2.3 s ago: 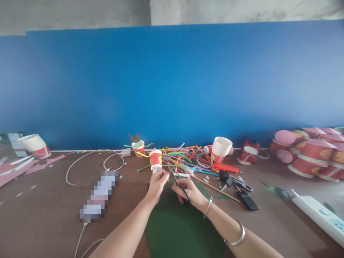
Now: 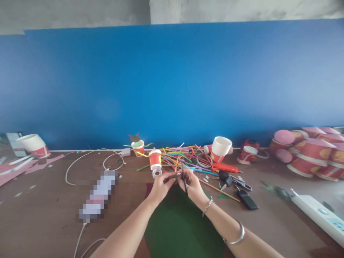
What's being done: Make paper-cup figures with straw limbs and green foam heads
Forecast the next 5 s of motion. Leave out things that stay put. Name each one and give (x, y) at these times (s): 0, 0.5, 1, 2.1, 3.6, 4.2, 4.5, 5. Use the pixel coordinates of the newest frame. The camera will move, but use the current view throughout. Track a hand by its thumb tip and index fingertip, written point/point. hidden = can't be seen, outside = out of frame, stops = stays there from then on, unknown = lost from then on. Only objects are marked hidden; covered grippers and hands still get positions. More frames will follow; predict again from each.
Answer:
black-handled scissors: (185, 181) (182, 183) (172, 191) (183, 179) (178, 181) stops
small green foam piece: (177, 176) (174, 177) (162, 182) (171, 173) stops
left hand: (176, 179)/(178, 174) (169, 173)/(172, 173) (164, 170)/(166, 170) (169, 172)/(168, 179) stops
right hand: (177, 181)/(179, 174) (181, 185)/(178, 179) (178, 202)/(172, 192) (175, 179)/(176, 178) (171, 185)/(174, 188) stops

